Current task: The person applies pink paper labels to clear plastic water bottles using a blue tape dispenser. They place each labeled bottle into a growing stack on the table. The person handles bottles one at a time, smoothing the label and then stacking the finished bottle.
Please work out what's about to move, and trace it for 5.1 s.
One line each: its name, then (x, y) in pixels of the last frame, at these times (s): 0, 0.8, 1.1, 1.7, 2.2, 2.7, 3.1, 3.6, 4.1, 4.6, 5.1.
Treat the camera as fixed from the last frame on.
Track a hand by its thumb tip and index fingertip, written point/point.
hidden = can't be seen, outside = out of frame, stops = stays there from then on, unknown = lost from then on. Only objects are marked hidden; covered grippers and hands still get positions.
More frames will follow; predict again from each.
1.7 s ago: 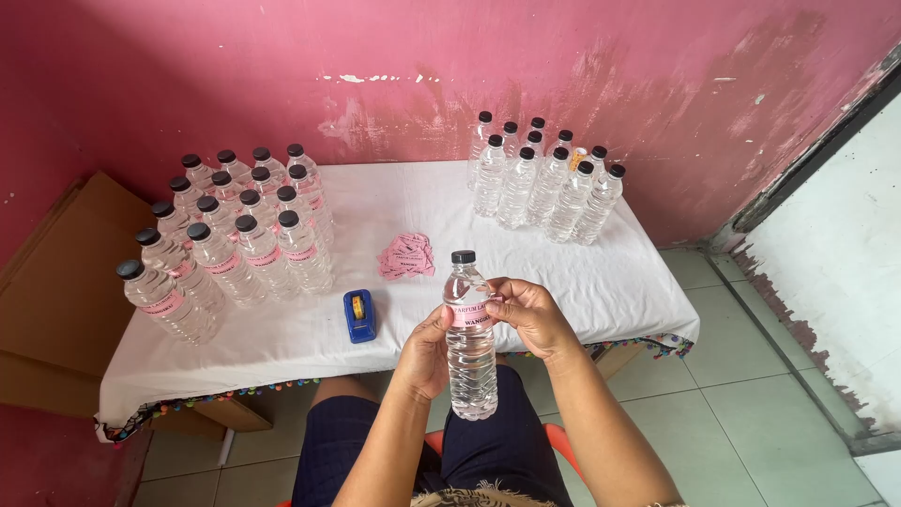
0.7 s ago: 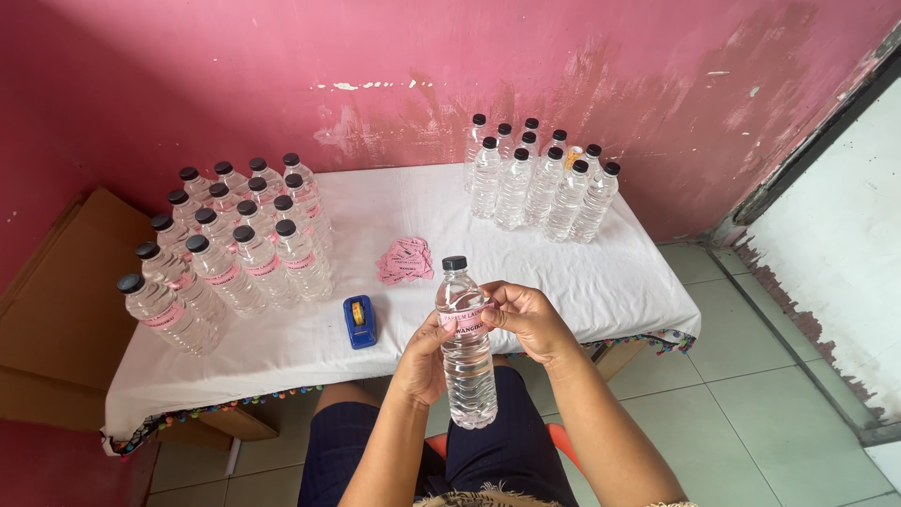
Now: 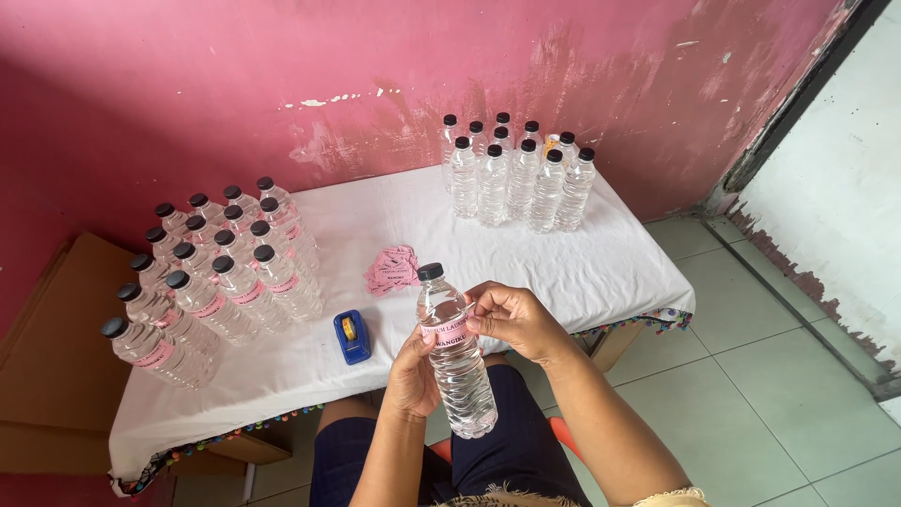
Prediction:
clear water bottle with black cap and pink label: (455, 355) (453, 357) (452, 362) (452, 362) (450, 365) (449, 367) (446, 362) (436, 355) (437, 357) stops
left hand: (440, 333)/(453, 306) (439, 331)/(445, 301) (451, 344)/(445, 310) (449, 343)/(451, 311) (451, 341)/(452, 320) (448, 346)/(461, 327) (442, 343)/(454, 326) (419, 347)/(433, 303) (427, 354)/(427, 306) (433, 369)/(426, 319) (435, 373)/(426, 319)
right hand: (466, 324)/(478, 322) (464, 322)/(474, 322) (460, 331)/(469, 327) (464, 332)/(470, 328) (459, 332)/(464, 319) (459, 338)/(475, 329) (476, 309)/(464, 318) (460, 321)/(465, 309) (470, 314)/(475, 308) (465, 321)/(467, 313) (464, 318)/(466, 312)

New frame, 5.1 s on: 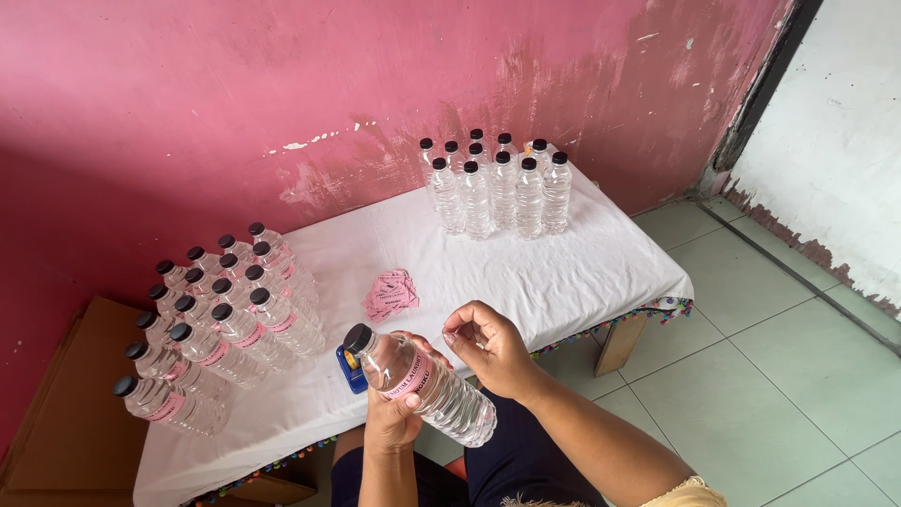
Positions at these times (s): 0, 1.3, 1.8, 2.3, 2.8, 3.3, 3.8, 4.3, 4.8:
right hand: (447, 337)/(449, 331) (434, 351)/(430, 334) (432, 351)/(430, 338) (432, 350)/(429, 335) (432, 348)/(429, 335) (434, 346)/(432, 335) (433, 348)/(429, 339) (433, 347)/(431, 341) (441, 338)/(432, 325)

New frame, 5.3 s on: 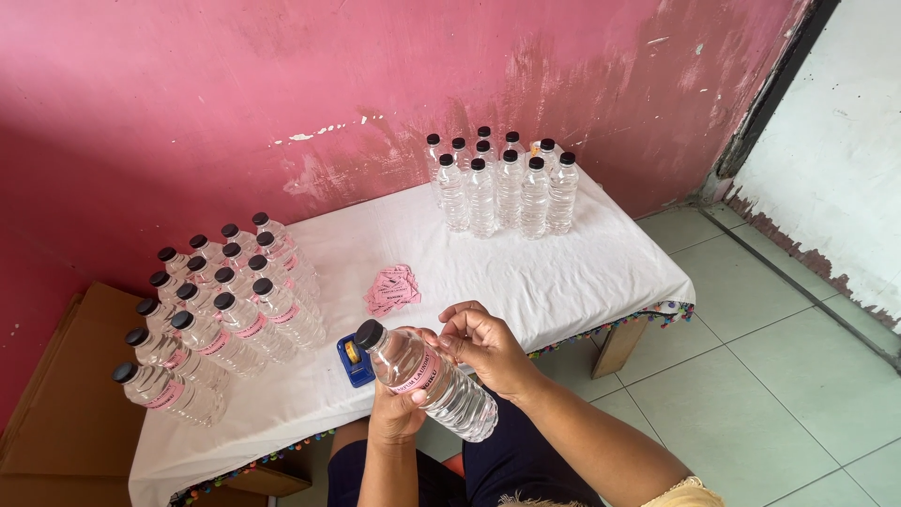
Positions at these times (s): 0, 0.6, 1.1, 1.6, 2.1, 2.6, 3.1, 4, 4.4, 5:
clear water bottle with black cap and pink label: (428, 383) (428, 387) (420, 386) (406, 384) (417, 381) (429, 368) (443, 361) (433, 365) (430, 368) (431, 381)
left hand: (425, 392)/(418, 335) (410, 391)/(407, 333) (402, 394)/(408, 329) (403, 394)/(397, 334) (411, 388)/(405, 328) (410, 353)/(409, 316) (419, 342)/(420, 322) (434, 345)/(421, 315) (419, 347)/(422, 322) (392, 358)/(429, 315)
right hand: (442, 340)/(443, 341) (431, 345)/(432, 341) (429, 363)/(428, 354) (422, 379)/(428, 339) (429, 370)/(416, 326) (438, 335)/(397, 325) (442, 319)/(409, 340) (439, 329)/(417, 341) (456, 316)/(406, 340) (436, 336)/(413, 338)

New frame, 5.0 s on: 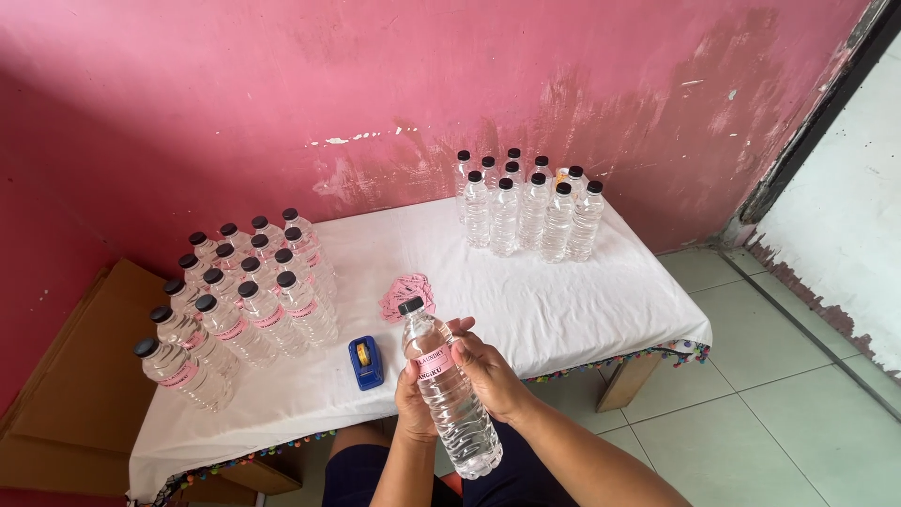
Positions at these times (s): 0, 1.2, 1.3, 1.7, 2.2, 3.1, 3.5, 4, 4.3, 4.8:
clear water bottle with black cap and pink label: (448, 389) (462, 382) (463, 382) (462, 381) (456, 382) (401, 375) (367, 363) (374, 357) (417, 353) (439, 347)
left hand: (412, 361)/(452, 323) (432, 349)/(461, 331) (429, 346)/(460, 328) (416, 339)/(457, 327) (410, 340)/(453, 331) (357, 342)/(392, 330) (320, 340)/(350, 335) (354, 333)/(362, 317) (381, 327)/(411, 311) (403, 316)/(443, 313)
right hand: (457, 344)/(432, 344) (462, 338)/(433, 350) (469, 327)/(430, 340) (490, 320)/(430, 342) (474, 324)/(434, 338) (407, 419)/(407, 367) (371, 403)/(370, 366) (379, 400)/(393, 356) (414, 337)/(417, 304) (450, 309)/(432, 299)

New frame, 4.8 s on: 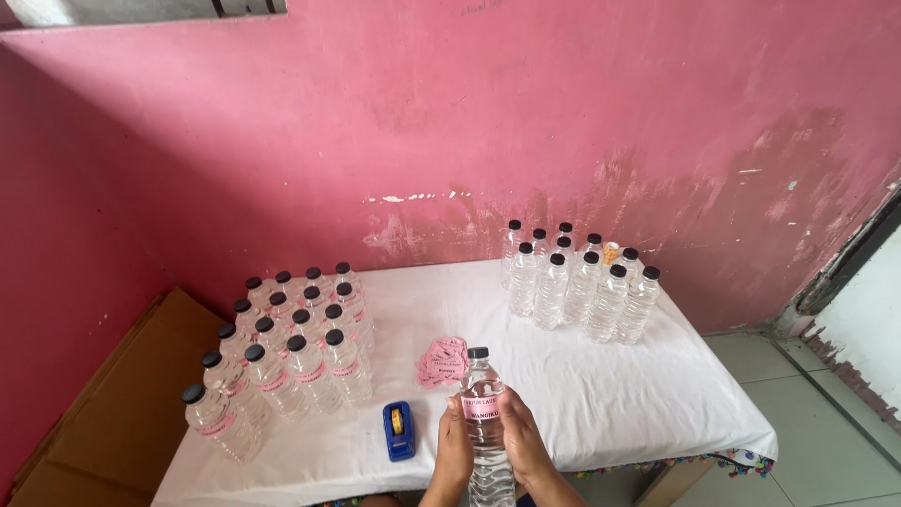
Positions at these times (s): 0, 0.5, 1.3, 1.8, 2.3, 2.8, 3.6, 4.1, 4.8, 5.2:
clear water bottle with black cap and pink label: (486, 434) (482, 438) (477, 442) (474, 445) (468, 450) (467, 450) (462, 450) (467, 451) (431, 442) (406, 446)
left hand: (452, 395)/(491, 394) (452, 396)/(480, 392) (446, 401)/(476, 397) (451, 406)/(473, 410) (437, 408)/(462, 390) (432, 411)/(460, 395) (428, 411)/(459, 400) (433, 412)/(462, 404) (391, 412)/(421, 400) (368, 422)/(385, 404)
right hand: (501, 394)/(480, 377) (511, 392)/(482, 382) (491, 397)/(467, 394) (485, 401)/(462, 399) (477, 411)/(458, 410) (481, 405)/(451, 403) (478, 408)/(463, 407) (475, 409)/(456, 412) (441, 461)/(444, 421) (404, 495)/(411, 430)

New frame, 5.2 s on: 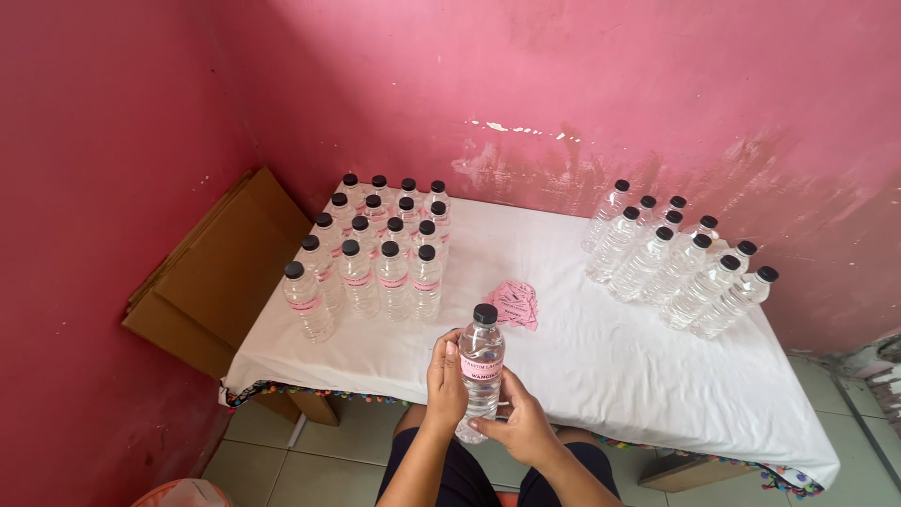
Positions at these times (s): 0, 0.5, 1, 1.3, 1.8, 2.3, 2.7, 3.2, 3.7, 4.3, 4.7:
clear water bottle with black cap and pink label: (479, 377) (424, 345) (370, 339) (359, 339) (346, 326) (344, 316) stops
left hand: (450, 346)/(465, 333) (388, 331)/(407, 319) (370, 365)/(353, 339) (361, 358)/(343, 338) (348, 341)/(329, 325) (349, 341)/(330, 333) (347, 343)/(331, 338) (347, 341)/(328, 336) stops
right hand: (468, 420)/(482, 364) (413, 382)/(432, 334) (360, 367)/(384, 327) (352, 364)/(369, 325) (344, 347)/(363, 308) (350, 341)/(367, 305) (349, 347)/(360, 313) (348, 344)/(355, 324) (349, 343)/(357, 321) (350, 344)/(358, 321) (354, 371)/(370, 332)

